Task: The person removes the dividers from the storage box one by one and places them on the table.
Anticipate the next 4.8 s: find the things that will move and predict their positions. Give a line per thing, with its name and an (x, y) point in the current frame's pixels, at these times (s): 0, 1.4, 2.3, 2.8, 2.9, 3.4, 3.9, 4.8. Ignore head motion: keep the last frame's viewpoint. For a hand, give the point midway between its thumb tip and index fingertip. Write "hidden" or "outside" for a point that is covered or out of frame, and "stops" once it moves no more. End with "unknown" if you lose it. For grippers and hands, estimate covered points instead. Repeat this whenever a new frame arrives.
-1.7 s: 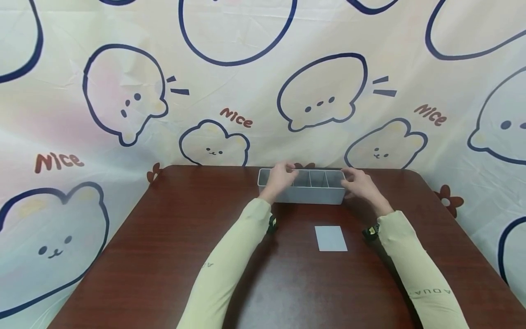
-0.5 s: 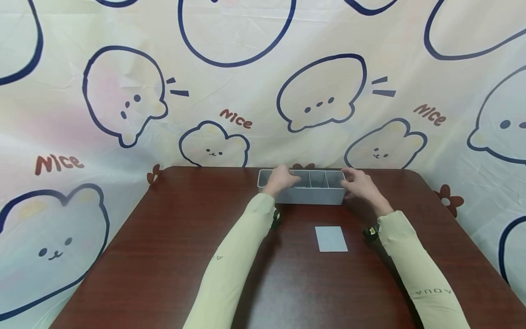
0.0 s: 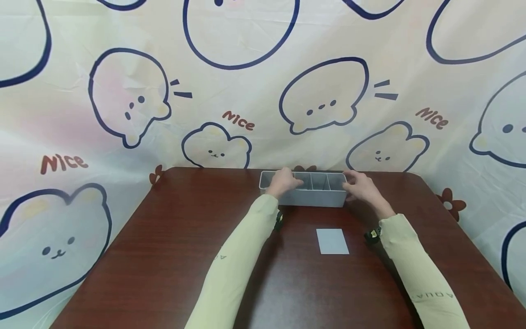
left hand: (292, 184) (289, 183) (289, 178) (290, 176) (289, 176) (289, 176) (289, 174) (287, 164)

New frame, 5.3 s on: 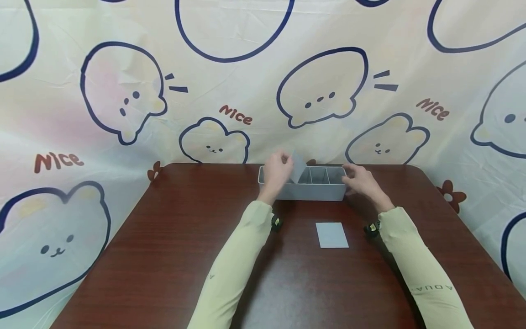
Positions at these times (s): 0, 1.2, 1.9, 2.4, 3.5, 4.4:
gray plastic divider: (297, 168) (300, 186) (297, 197) (294, 200) (293, 213) (294, 227)
left hand: (286, 159) (291, 175) (290, 185) (288, 187) (291, 202) (292, 215)

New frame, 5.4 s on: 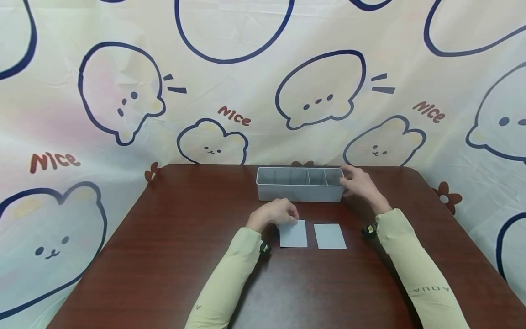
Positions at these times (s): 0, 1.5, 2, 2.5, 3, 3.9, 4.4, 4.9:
left hand: (292, 222) (292, 190) (294, 183) (302, 173) (307, 173) stops

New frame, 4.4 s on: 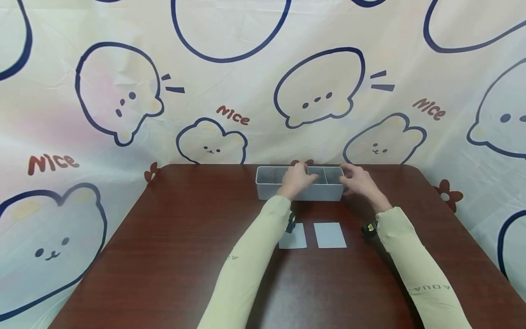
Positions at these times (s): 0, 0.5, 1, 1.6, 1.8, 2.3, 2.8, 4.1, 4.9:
left hand: (307, 172) (306, 174) (306, 175) (305, 175) (305, 176) (305, 180) (303, 182) (303, 174) (301, 166)

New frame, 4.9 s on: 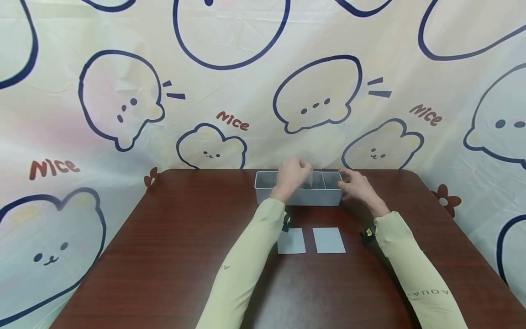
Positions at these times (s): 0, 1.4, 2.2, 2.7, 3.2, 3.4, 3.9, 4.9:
gray plastic divider: (308, 175) (298, 174) (292, 183) (287, 188) (282, 193) (280, 195) (273, 204) (263, 221)
left hand: (300, 170) (288, 170) (282, 178) (279, 182) (276, 187) (274, 189) (268, 197) (261, 212)

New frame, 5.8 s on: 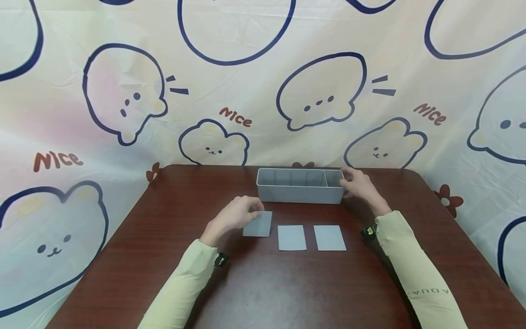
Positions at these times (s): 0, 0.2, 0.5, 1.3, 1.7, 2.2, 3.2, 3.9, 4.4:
gray plastic divider: (258, 224) (256, 226) (256, 228) (255, 234) (254, 235) (255, 234) (256, 236) (256, 236) hidden
left hand: (257, 213) (255, 214) (254, 217) (255, 222) (254, 222) (254, 221) (265, 208) (286, 191) (301, 183)

